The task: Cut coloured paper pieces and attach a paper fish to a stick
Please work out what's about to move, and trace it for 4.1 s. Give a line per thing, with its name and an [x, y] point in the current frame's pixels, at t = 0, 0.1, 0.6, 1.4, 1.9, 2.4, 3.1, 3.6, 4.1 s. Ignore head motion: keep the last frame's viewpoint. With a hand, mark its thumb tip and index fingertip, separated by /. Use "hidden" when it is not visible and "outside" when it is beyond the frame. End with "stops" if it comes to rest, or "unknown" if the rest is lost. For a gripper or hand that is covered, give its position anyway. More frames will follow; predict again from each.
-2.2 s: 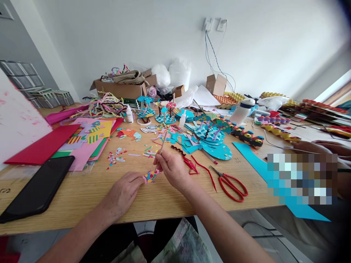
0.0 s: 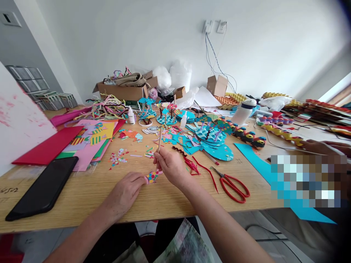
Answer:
thin wooden stick: [159, 150] [161, 148] [161, 148] [163, 147] [163, 148] [168, 147] [185, 137] [164, 145] [165, 146]
right hand: [155, 154]/[155, 162] [155, 153]/[155, 161] [155, 154]/[155, 163] [157, 152]/[157, 162] [157, 154]/[157, 162] [163, 148]/[161, 158] [180, 137]/[174, 147] [157, 152]/[156, 160] [160, 151]/[158, 161]

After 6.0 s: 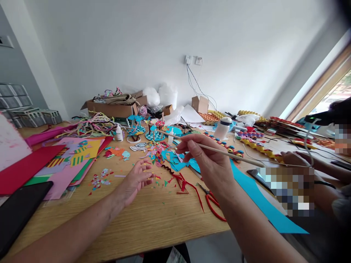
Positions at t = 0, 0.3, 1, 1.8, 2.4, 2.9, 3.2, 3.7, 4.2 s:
thin wooden stick: [211, 149] [201, 150] [225, 156] [233, 187] [211, 171] [198, 164] [198, 164] [198, 164] hidden
pink polka-dot paper fish: [158, 156] [152, 157] [148, 159] [146, 168] [147, 165] [142, 162] [143, 162] [159, 160] [156, 148]
left hand: [153, 173]/[151, 161] [154, 170]/[152, 161] [143, 168]/[142, 168] [143, 174]/[138, 169] [143, 167]/[141, 168] [141, 164]/[137, 167] [140, 165]/[139, 167] [142, 170]/[142, 173] [142, 172]/[146, 171]
right hand: [189, 142]/[182, 141] [182, 143]/[174, 142] [222, 156]/[215, 153] [233, 193]/[230, 192] [204, 180]/[203, 180] [137, 165]/[140, 168] [137, 163]/[139, 167] [152, 164]/[156, 171] [148, 151]/[151, 161]

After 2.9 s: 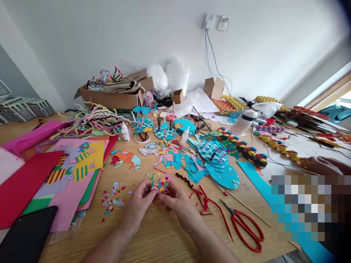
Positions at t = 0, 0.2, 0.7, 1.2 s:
pink polka-dot paper fish: [162, 185] [162, 184] [184, 185] [182, 175]
left hand: [161, 188]/[156, 191] [160, 188]/[158, 192] [160, 191]/[160, 195] [160, 195]/[166, 193]
right hand: [157, 194]/[158, 190] [157, 190]/[157, 190] [177, 193]/[179, 198] [173, 182]/[176, 192]

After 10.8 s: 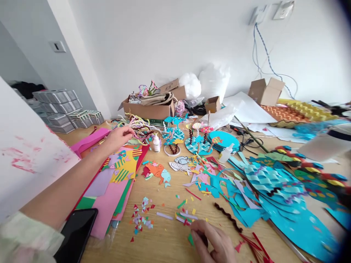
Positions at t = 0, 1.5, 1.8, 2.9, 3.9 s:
dark brown coiled pipe cleaner: [228, 217] [228, 217] [228, 217] [199, 241] [198, 244]
left hand: [132, 136]/[135, 136] [167, 243]/[173, 221] [178, 244]/[194, 232] [207, 245]/[202, 248] [202, 246]/[198, 244]
right hand: [194, 233]/[191, 236] outside outside [209, 261]/[206, 260] [212, 261]/[212, 262]

